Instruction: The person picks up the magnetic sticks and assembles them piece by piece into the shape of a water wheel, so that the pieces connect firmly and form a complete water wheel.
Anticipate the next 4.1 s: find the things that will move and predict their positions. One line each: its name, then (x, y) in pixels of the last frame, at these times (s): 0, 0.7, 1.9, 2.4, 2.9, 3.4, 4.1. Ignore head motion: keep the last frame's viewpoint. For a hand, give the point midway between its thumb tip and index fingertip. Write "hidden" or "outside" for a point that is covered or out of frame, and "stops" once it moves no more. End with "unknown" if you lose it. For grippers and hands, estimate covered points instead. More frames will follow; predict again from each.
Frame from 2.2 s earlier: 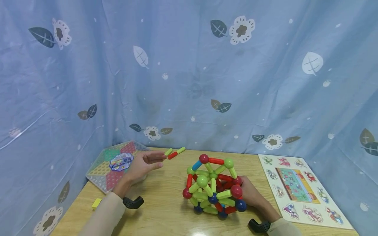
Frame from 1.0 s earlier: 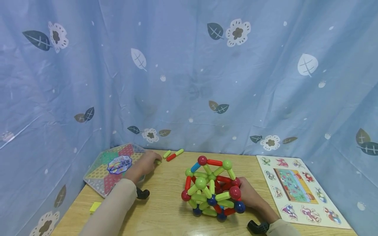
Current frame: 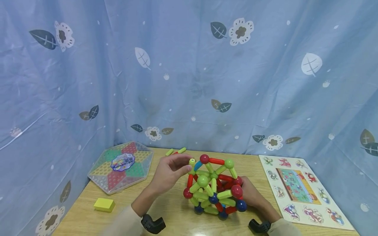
magnetic stick-and-ball wheel structure: (214, 188) (214, 188) (214, 189) (215, 188) (213, 188) (198, 190) (187, 186)
lime green magnetic stick: (192, 163) (219, 180) (216, 183) (215, 183) (215, 184) (200, 186) (188, 181)
left hand: (194, 164) (223, 182) (221, 185) (208, 170) (192, 179) (183, 186) (174, 183)
right hand: (225, 188) (231, 187) (228, 188) (238, 181) (229, 194) (212, 180) (185, 149)

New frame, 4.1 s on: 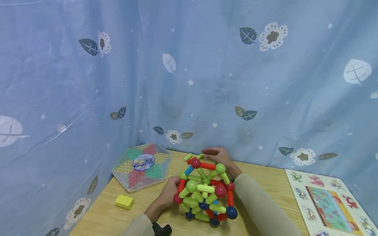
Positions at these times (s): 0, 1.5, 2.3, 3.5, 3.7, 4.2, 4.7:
magnetic stick-and-ball wheel structure: (205, 193) (215, 202) (218, 206) (223, 206) stops
lime green magnetic stick: (206, 188) (216, 199) (220, 203) hidden hidden (223, 205) (225, 207)
lime green magnetic stick: (200, 156) hidden (252, 205) (245, 219) (246, 220) (246, 223) (248, 226)
left hand: (192, 188) (201, 194) (202, 198) (246, 213) (246, 215) (224, 187) (199, 180)
right hand: (204, 155) (221, 174) (253, 202) (247, 219) (246, 219) (246, 220) (268, 206)

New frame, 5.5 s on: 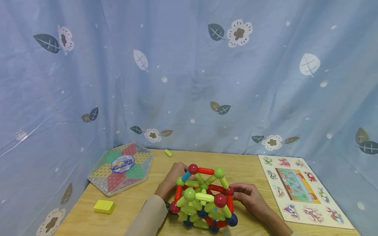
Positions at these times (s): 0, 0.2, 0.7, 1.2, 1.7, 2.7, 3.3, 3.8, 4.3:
red magnetic stick: hidden hidden hidden (172, 159) (189, 179) (193, 184) stops
left hand: (194, 179) (193, 180) (189, 180) (174, 159) (189, 175) (185, 178) (164, 161) (168, 151) (167, 158)

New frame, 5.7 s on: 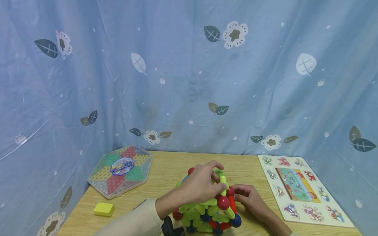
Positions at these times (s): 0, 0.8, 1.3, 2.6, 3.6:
magnetic stick-and-ball wheel structure: (207, 204) (206, 202) (206, 203) (211, 193) hidden
lime green magnetic stick: (209, 203) (207, 201) (207, 201) (213, 190) hidden
lime green magnetic stick: (230, 212) (230, 213) (230, 213) (234, 201) hidden
red magnetic stick: hidden (192, 191) hidden (198, 176) hidden
lime green magnetic stick: (223, 185) (222, 185) (220, 187) (225, 177) hidden
left hand: (227, 180) (219, 169) (223, 176) (196, 179) unknown
right hand: (231, 195) (230, 186) (225, 194) (227, 181) unknown

